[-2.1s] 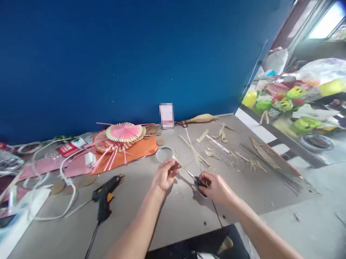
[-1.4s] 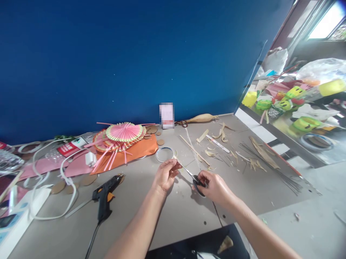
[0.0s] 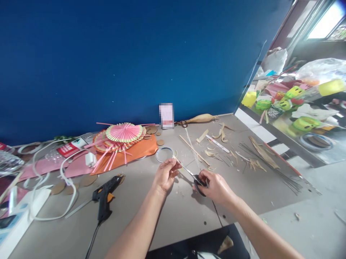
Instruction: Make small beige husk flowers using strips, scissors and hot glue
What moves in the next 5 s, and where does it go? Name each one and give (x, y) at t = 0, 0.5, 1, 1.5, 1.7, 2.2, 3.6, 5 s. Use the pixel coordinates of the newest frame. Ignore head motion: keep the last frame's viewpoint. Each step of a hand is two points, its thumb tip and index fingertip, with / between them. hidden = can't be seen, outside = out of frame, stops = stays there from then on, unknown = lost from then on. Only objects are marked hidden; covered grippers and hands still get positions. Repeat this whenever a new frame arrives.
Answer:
black-handled scissors: (196, 178) (195, 178) (195, 177) (195, 178) (195, 178) (195, 178) (196, 179) (200, 185)
right hand: (197, 186)/(204, 185) (197, 184)/(202, 183) (198, 185)/(203, 184) (198, 183)/(203, 184) (198, 184)/(203, 185) (197, 184)/(202, 183) (197, 185)/(203, 184) (198, 192)/(206, 193)

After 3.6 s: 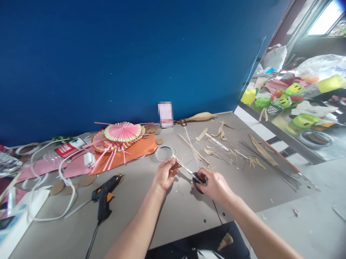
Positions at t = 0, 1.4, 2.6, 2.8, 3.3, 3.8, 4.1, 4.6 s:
black-handled scissors: (195, 177) (200, 183) (200, 181) (200, 181) (201, 180) (201, 183) stops
small beige husk piece: (175, 158) (176, 160) (178, 157) (179, 159) (178, 160) (180, 161) (181, 163) (182, 165)
left hand: (176, 160)/(174, 160) (177, 160)/(174, 158) (181, 165)/(178, 152) (182, 165)/(181, 156) (177, 159)/(177, 157) (176, 158)/(176, 156) (179, 160)/(179, 159) (180, 161)/(180, 160)
right hand: (197, 183)/(202, 182) (198, 190)/(205, 191) (198, 186)/(206, 188) (198, 186)/(206, 189) (199, 187)/(206, 189) (198, 191)/(206, 191) (198, 190)/(207, 191) (201, 191)/(208, 191)

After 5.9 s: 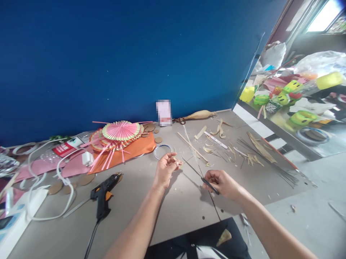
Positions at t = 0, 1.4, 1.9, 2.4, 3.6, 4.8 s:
left hand: (179, 162)/(176, 155) (181, 161)/(179, 156) (182, 161)/(180, 156) (182, 161)/(179, 156) (184, 162)/(180, 156) (183, 163)/(180, 165)

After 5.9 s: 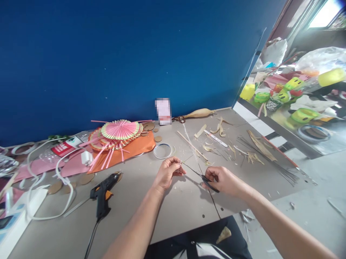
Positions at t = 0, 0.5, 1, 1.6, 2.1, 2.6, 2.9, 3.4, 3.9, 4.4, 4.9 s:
left hand: (181, 165)/(179, 164) (182, 167)/(181, 166) (183, 165)/(181, 166) (181, 166)/(179, 166) (181, 169)/(181, 169) (182, 170)/(181, 170) (183, 171)/(182, 170) (183, 168)/(182, 169) (183, 167)/(182, 167) (183, 166)/(181, 166) (184, 170)/(183, 169)

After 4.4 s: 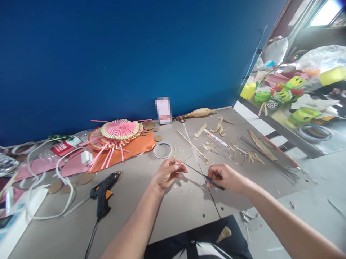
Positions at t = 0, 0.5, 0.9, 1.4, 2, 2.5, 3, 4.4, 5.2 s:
black-handled scissors: (206, 177) (207, 176) (209, 175) (208, 175) (208, 168) (204, 183) (198, 183) stops
small beige husk piece: (179, 163) (181, 166) (182, 166) (182, 166) (182, 168) (179, 153) (181, 155) (173, 151) (178, 156)
left hand: (183, 165)/(181, 166) (184, 169)/(183, 168) (185, 170)/(185, 168) (185, 171)/(184, 169) (185, 168)/(186, 169) (175, 155)/(178, 156) (176, 157)/(176, 158) (175, 156)/(176, 159) (180, 157)/(177, 158)
right hand: (206, 184)/(214, 182) (210, 185)/(216, 181) (215, 181)/(218, 179) (215, 180)/(218, 179) (214, 176)/(219, 175) (213, 188)/(215, 187) (208, 189)/(209, 184) (185, 153)/(187, 157) (179, 152)/(181, 156)

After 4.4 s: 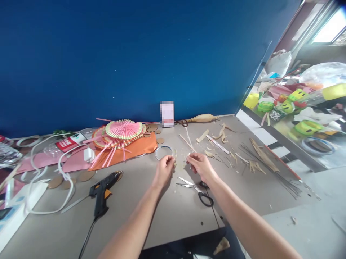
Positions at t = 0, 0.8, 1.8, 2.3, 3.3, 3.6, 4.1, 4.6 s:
small beige husk piece: (175, 155) (179, 160) (181, 159) (181, 159) (182, 160) (178, 158) (175, 155) (174, 154)
left hand: (177, 160)/(177, 163) (181, 161)/(179, 162) (182, 163)/(183, 163) (183, 163)/(183, 164) (184, 166)/(183, 168) (181, 162)/(180, 163) (178, 160)/(177, 162) (178, 158)/(177, 161)
right hand: (187, 157)/(189, 161) (181, 156)/(183, 161) (181, 159)/(183, 161) (181, 161)/(183, 162) (189, 159)/(189, 159) (211, 161)/(210, 163) (192, 163)/(190, 164) (186, 162)/(186, 163)

